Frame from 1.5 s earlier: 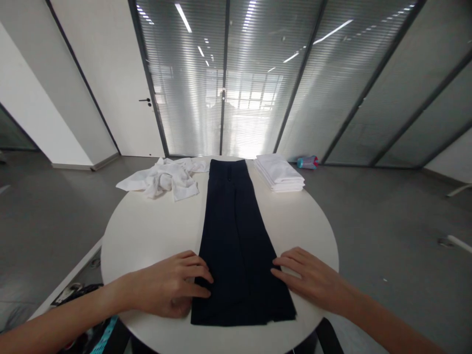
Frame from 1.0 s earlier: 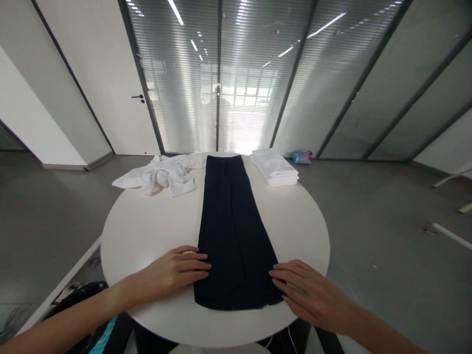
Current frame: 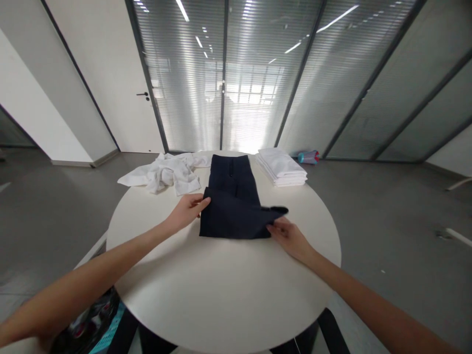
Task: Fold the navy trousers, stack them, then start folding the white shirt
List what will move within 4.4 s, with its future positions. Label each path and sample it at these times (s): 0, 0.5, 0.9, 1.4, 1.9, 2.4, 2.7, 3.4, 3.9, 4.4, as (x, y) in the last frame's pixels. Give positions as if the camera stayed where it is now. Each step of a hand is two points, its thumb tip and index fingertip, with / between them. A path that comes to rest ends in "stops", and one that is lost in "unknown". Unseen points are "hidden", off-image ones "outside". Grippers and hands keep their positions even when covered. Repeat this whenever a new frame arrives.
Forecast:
navy trousers: (235, 202) (233, 199) (233, 199) (233, 199) (232, 198) (232, 194) (232, 199) (233, 203) (231, 194) (234, 215)
left hand: (212, 200)/(208, 210) (208, 215)/(203, 192) (211, 218)/(210, 195) (209, 227)/(207, 214) (213, 218)/(214, 210) (230, 228)/(236, 209) (230, 242)/(237, 218) (217, 200)/(217, 202) (241, 241)/(251, 221) (220, 153)/(215, 154)
right hand: (268, 226)/(268, 235) (267, 225)/(263, 211) (264, 224)/(261, 219) (264, 223)/(261, 220) (255, 217)/(254, 208) (238, 223)/(238, 206) (237, 235)/(237, 214) (252, 204)/(251, 204) (246, 209)/(239, 201) (244, 161)/(245, 156)

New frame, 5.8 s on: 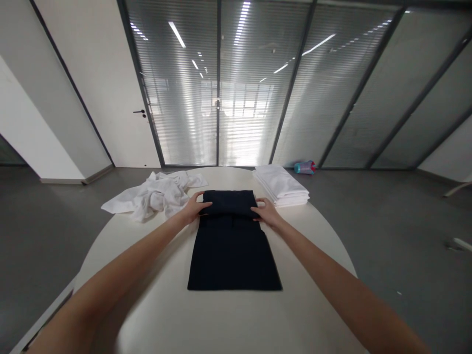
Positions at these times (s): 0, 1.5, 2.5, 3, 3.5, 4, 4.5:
navy trousers: (233, 241) (232, 239) (232, 259) (233, 266) (236, 262) (233, 255) (238, 251)
left hand: (215, 203)/(207, 192) (214, 191)/(215, 184) (200, 273)/(210, 273) (213, 257)/(219, 252) (233, 271)/(233, 238) (253, 314)/(259, 279) (208, 264)/(225, 258)
right hand: (250, 207)/(254, 200) (242, 192)/(241, 188) (264, 277)/(253, 272) (255, 252)/(247, 251) (242, 253)/(245, 230) (235, 229)/(232, 221) (248, 233)/(250, 232)

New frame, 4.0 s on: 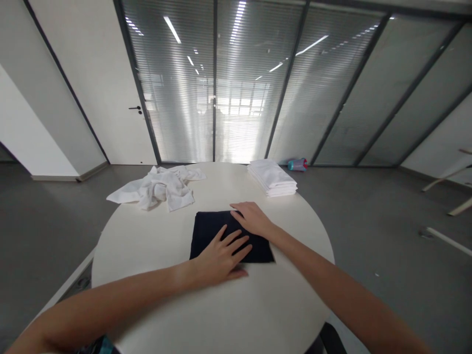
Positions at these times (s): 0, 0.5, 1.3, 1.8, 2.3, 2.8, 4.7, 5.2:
navy trousers: (230, 232) (235, 227) (278, 169) (279, 168) (274, 171) stops
white shirt: (159, 188) (159, 188) (159, 188) (159, 188) (164, 186) (208, 206) stops
left hand: (247, 273)/(252, 249) (210, 236)/(224, 231) (265, 177)/(271, 172) (238, 184)/(238, 180) (170, 183)/(161, 185) (194, 200)/(191, 188) (158, 202)/(156, 186) (138, 191)/(136, 192)
right hand: (232, 212)/(229, 207) (243, 215)/(245, 215) (284, 171)/(287, 167) (268, 168)/(265, 163) (213, 202)/(209, 200) (226, 203)/(222, 197) (265, 174)/(268, 179) (287, 177)/(288, 182)

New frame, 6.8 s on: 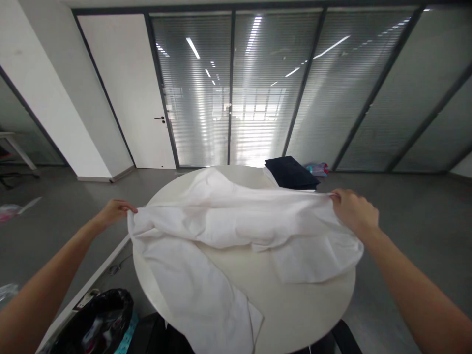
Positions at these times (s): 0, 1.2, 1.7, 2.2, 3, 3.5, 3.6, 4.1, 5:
white shirt: (229, 224) (224, 221) (216, 168) (229, 162) (226, 231) (226, 229) (227, 228) (226, 225) (226, 218)
left hand: (135, 206)/(134, 207) (185, 198)/(183, 190) (181, 151)/(109, 118) (157, 90)/(147, 75) (203, 184)/(193, 193) (207, 184)/(203, 189) (214, 187)/(209, 192) (225, 192)/(223, 183) (212, 260)/(226, 253)
right hand: (331, 196)/(329, 197) (249, 188)/(245, 186) (261, 153)/(292, 123) (343, 98)/(331, 95) (245, 186)/(251, 194) (247, 184)/(250, 183) (243, 185)/(244, 189) (230, 188)/(232, 182) (247, 217)/(246, 208)

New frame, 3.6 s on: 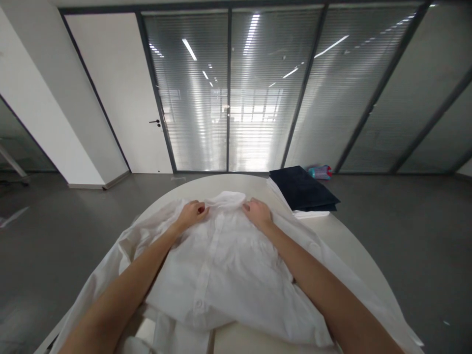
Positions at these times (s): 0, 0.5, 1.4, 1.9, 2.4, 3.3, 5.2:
white shirt: (225, 264) (224, 257) (222, 250) (218, 237) (201, 264) (216, 259) (233, 296)
left hand: (209, 209)/(204, 215) (223, 214)/(220, 202) (201, 344)/(224, 324) (151, 339)/outside outside (192, 267)/(195, 248) outside/(242, 314)
right hand: (244, 206)/(246, 209) (229, 209)/(231, 200) (251, 258)/(249, 240) (238, 229)/(245, 217) (246, 226)/(249, 215) (259, 315)/(254, 319) (410, 250)/(416, 262)

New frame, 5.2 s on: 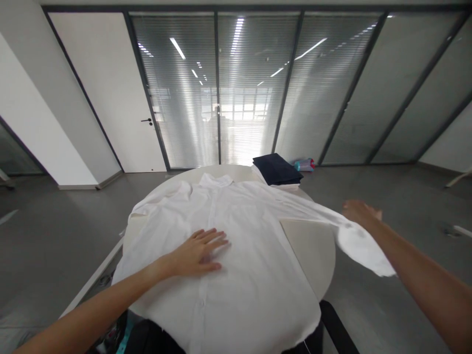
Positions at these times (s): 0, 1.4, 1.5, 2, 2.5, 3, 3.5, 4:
white shirt: (225, 246) (219, 243) (219, 243) (221, 237) (221, 243) (218, 248) stops
left hand: (219, 265)/(229, 240) (202, 195)/(199, 187) (205, 194)/(202, 186) (211, 182)/(207, 171) (218, 179)/(214, 174) (232, 183)/(229, 176) (230, 213)/(232, 201) (188, 227)/(190, 214)
right hand: (339, 199)/(341, 205) (231, 194)/(234, 188) (233, 195)/(236, 188) (237, 193)/(241, 186) (239, 191)/(243, 185) (240, 191)/(243, 185) (242, 188)/(240, 186) (241, 207)/(240, 199)

